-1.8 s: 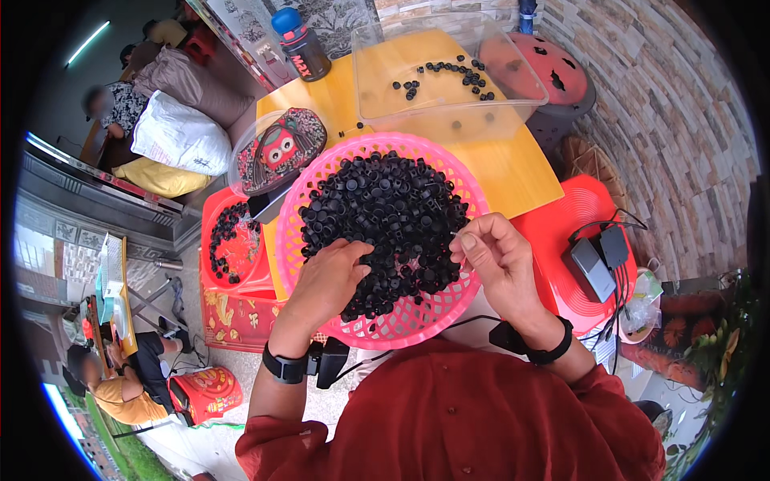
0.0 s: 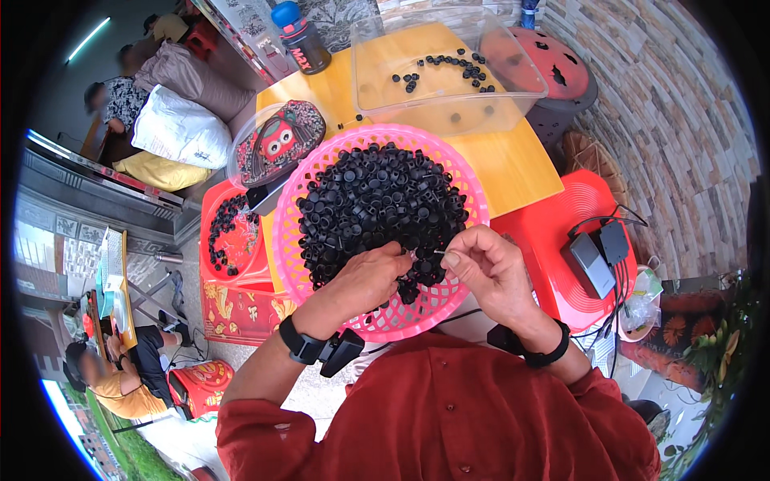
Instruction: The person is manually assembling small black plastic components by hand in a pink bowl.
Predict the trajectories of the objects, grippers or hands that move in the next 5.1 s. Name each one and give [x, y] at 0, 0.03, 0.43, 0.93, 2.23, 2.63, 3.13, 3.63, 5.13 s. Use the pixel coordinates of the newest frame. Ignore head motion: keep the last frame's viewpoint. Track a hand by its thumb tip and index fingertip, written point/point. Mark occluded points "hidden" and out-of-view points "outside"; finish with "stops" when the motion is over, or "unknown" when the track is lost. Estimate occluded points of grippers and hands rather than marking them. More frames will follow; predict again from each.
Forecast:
thin metal pin: [438, 253] [438, 253] [430, 272] [395, 295] [392, 292] [402, 295] [410, 281] [408, 283] hidden
small black plastic insert: hidden hidden [400, 281] [378, 297] [385, 294] [398, 293] [405, 279] [401, 281] hidden
left hand: [389, 284]/[405, 267] [389, 285]/[404, 268] [398, 302]/[392, 292] [374, 304]/[375, 286] [382, 302]/[377, 263] [396, 298]/[395, 263] [374, 297]/[373, 254] [330, 275]/[329, 262] [385, 303]/[389, 285]
right hand: [449, 259]/[451, 256] [448, 259]/[451, 256] [440, 277]/[441, 273] [404, 303]/[407, 295] [400, 309]/[396, 285] [408, 303]/[402, 290] [416, 291]/[418, 278] [419, 291]/[417, 275] [399, 295]/[395, 288]

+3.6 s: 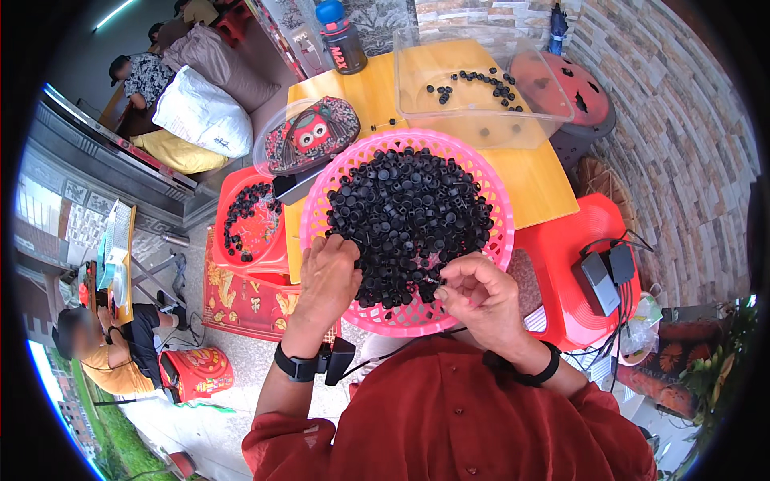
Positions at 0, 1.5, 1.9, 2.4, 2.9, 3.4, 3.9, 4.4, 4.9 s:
clear plastic container: [478, 89] [478, 89] [478, 89] [478, 89] [478, 89] [478, 89] [478, 89] [483, 93] [487, 109]
round black plastic cap: hidden [413, 291] [413, 291] [413, 292] [416, 295] [445, 236] [485, 103] hidden hidden
left hand: [351, 270]/[352, 256] [407, 300]/[414, 283] [407, 296]/[406, 278] [406, 295]/[406, 280] [410, 298]/[409, 285] [424, 298]/[417, 260] [421, 320]/[420, 297] [415, 342]/[417, 333] [375, 278]/[375, 269]
right hand: [443, 290]/[443, 274] [423, 293]/[420, 285] [422, 292]/[420, 282] [421, 295]/[421, 287] [420, 296]/[424, 290] [458, 232]/[452, 223] [522, 101]/[514, 93] [509, 130]/[505, 126] [444, 222]/[437, 210]

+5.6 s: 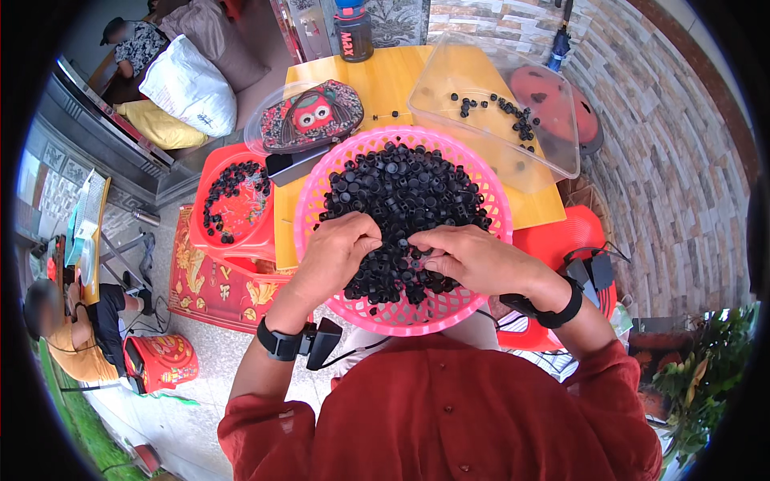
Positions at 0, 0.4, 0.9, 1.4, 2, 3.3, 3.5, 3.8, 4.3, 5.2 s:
thin metal pin: hidden [416, 262] [438, 259] [457, 254] [453, 267] [434, 270] [427, 274] hidden hidden [436, 268]
small black plastic insert: hidden hidden hidden hidden [407, 279] [419, 274] [421, 279] [420, 283] [428, 278] [444, 269]
round black plastic cap: hidden hidden hidden hidden hidden hidden [386, 284] hidden hidden [393, 265]
left hand: [367, 241]/[365, 239] [406, 264]/[407, 258] [386, 298]/[398, 284] [392, 295]/[400, 284] [400, 277]/[402, 275] [409, 271]/[406, 256] [419, 289]/[417, 259] [414, 292]/[423, 260] [418, 295]/[432, 255] [428, 279]/[421, 229]
right hand: [429, 264]/[413, 241] [426, 251]/[423, 263] [450, 260]/[446, 261] [466, 254]/[462, 258] [462, 267]/[457, 267] [444, 276]/[442, 266] [441, 278]/[437, 269] [438, 283]/[437, 275] [445, 301]/[443, 291] [462, 262]/[449, 267]

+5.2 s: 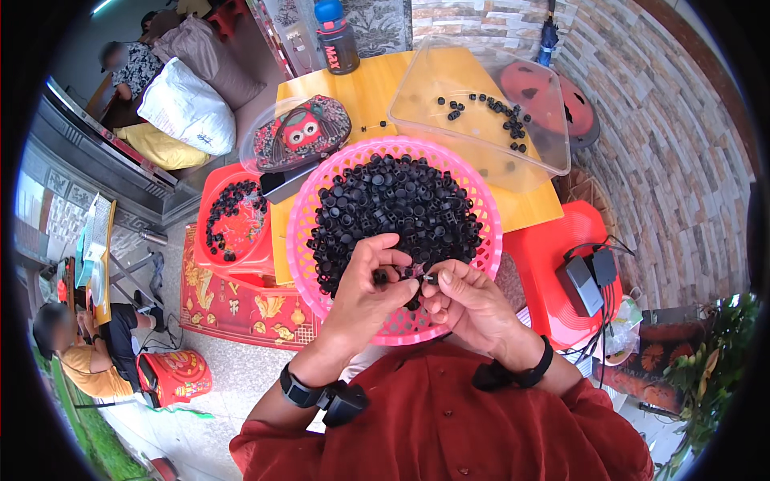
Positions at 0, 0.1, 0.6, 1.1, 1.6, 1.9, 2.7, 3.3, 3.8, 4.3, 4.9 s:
round black plastic cap: [380, 278] [383, 272] [404, 280] stops
left hand: [415, 289]/[406, 241] [396, 283]/[401, 254] [399, 291]/[407, 267] [404, 296]/[407, 273] [406, 297]/[412, 274] [405, 297]/[412, 275] [410, 293]/[413, 273] [410, 294]/[404, 279] [411, 289]/[397, 265] [419, 290]/[404, 263] [416, 293]/[414, 270]
right hand: [448, 271]/[436, 276] [444, 273]/[435, 270] [423, 287]/[420, 273] [419, 296]/[418, 280] [423, 295]/[420, 282] [424, 293]/[423, 280] [425, 286]/[419, 276] [424, 278]/[421, 276] [423, 277]/[421, 269] stops

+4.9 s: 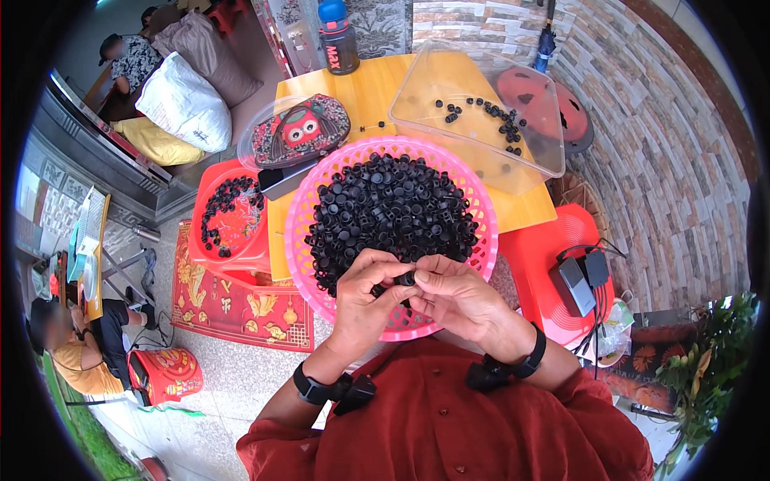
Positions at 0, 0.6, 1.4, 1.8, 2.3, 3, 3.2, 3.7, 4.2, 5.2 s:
left hand: [413, 289]/[411, 266] [409, 293]/[418, 269] [408, 291]/[420, 271] [410, 291]/[422, 271] [411, 290]/[422, 266] [394, 295]/[389, 275] [397, 296]/[392, 278] [367, 271]/[360, 252] [381, 299]/[389, 281] [368, 264]/[384, 254]
right hand: [423, 272]/[421, 264] [423, 278]/[424, 269] [427, 278]/[428, 270] [429, 281]/[432, 270] [424, 280]/[430, 269] [490, 178]/[485, 170] [455, 229]/[460, 218] [458, 226]/[456, 218] [455, 224]/[453, 218] [439, 241]/[432, 240]

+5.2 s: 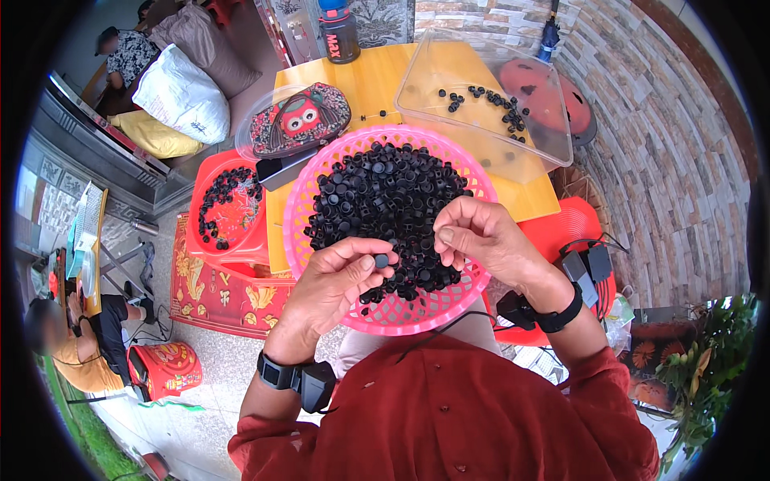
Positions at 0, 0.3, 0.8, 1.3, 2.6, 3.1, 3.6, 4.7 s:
round black plastic cap: [381, 261] [348, 245] hidden hidden hidden hidden hidden hidden
thin metal pin: [432, 236] [439, 240] hidden hidden hidden [427, 294] [435, 280] [404, 267]
small black plastic insert: hidden hidden hidden hidden hidden [420, 294] [431, 278] [406, 271]
left hand: [369, 256]/[385, 245] [356, 258]/[352, 236] [377, 309]/[383, 308] [385, 282]/[395, 272] [404, 296]/[408, 280] [415, 300]/[418, 288] [359, 254]/[348, 232] [387, 276]/[386, 255]
right hand: [443, 232]/[436, 231] [446, 240]/[441, 237] [417, 305]/[415, 305] [428, 259]/[426, 257] [422, 295]/[419, 290] [439, 282]/[421, 288] [447, 274]/[433, 274] [415, 277]/[415, 260]

